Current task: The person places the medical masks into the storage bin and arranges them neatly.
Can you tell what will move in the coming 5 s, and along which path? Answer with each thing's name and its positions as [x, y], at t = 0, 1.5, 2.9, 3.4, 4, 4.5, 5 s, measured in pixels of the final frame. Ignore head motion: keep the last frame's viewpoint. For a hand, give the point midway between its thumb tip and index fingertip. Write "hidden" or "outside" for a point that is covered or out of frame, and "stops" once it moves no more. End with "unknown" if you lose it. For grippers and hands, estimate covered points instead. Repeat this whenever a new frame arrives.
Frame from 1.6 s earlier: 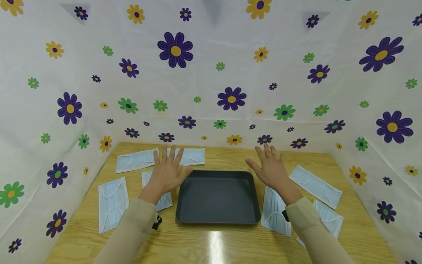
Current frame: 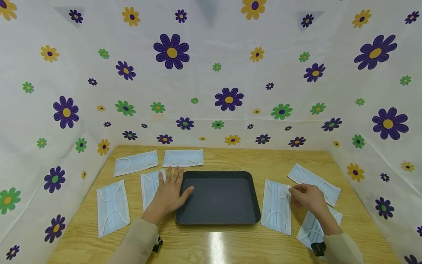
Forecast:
light blue medical mask: [276, 207] [281, 209] [283, 197] [280, 193] [269, 188] [256, 191] [244, 193]
right hand: [290, 189] [287, 196] [283, 179] [280, 175] [268, 170] [251, 172] [239, 174]

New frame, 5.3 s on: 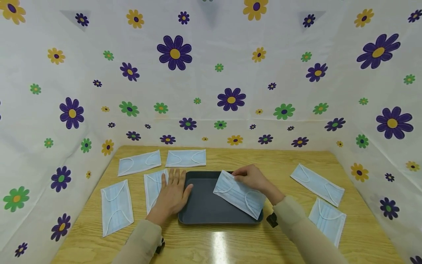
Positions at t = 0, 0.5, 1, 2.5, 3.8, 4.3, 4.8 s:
light blue medical mask: [239, 194] [233, 195] [226, 194] [220, 194] stops
right hand: [234, 175] [227, 177] [219, 177] [215, 176] [269, 166] [289, 168] [301, 169]

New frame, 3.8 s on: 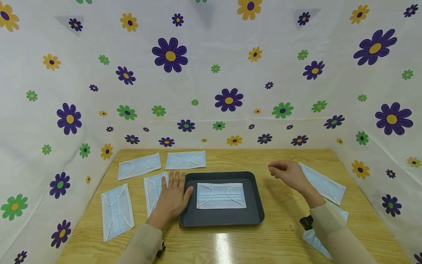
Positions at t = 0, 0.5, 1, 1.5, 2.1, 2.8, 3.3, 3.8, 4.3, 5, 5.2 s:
light blue medical mask: [320, 183] [320, 183] [320, 183] [316, 183] [315, 182] [312, 183] [303, 183] [300, 183] [300, 187] [295, 187] [295, 186]
right hand: [268, 166] [289, 167] [301, 168] [313, 169] [311, 172] [315, 171] [312, 174] [314, 175] [314, 175] [304, 174] [302, 177]

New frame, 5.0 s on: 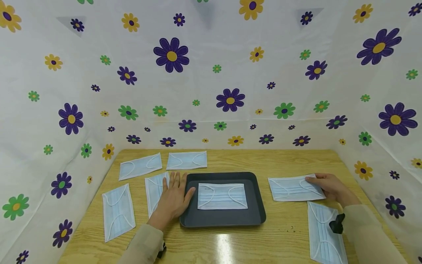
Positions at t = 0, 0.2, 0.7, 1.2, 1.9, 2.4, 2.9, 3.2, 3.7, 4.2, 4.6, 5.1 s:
light blue medical mask: [297, 188] [297, 187] [293, 183] [285, 178] [258, 182] [239, 187] [228, 190] [225, 193] stops
right hand: [306, 175] [304, 178] [304, 171] [296, 165] [267, 168] [249, 173] [239, 177] [237, 179] [236, 181] [238, 179] stops

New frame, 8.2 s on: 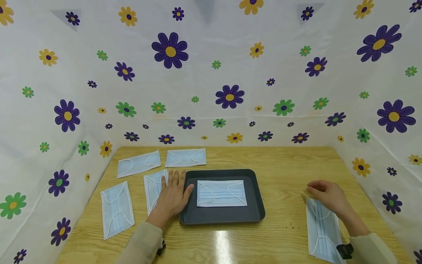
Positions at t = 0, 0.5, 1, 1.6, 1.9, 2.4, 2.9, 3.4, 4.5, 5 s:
light blue medical mask: [324, 230] [324, 230] [321, 229] [307, 218] [301, 207] [298, 208] [302, 215] [299, 205] [298, 208] [295, 209]
right hand: [306, 185] [312, 192] [312, 198] [312, 193] [313, 187] [309, 185] [299, 196] [303, 191] [294, 189] [291, 187]

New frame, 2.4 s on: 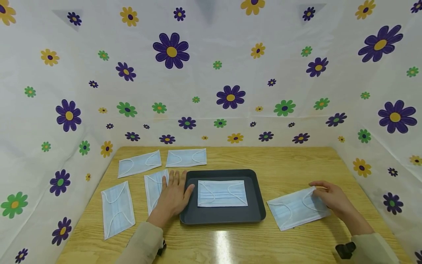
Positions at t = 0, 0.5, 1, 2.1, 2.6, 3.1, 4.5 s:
light blue medical mask: [299, 208] [304, 215] [300, 205] [299, 208] [296, 209] [291, 208] [291, 202]
right hand: [310, 185] [300, 197] [304, 191] [295, 189] [292, 188] [292, 187] [301, 186]

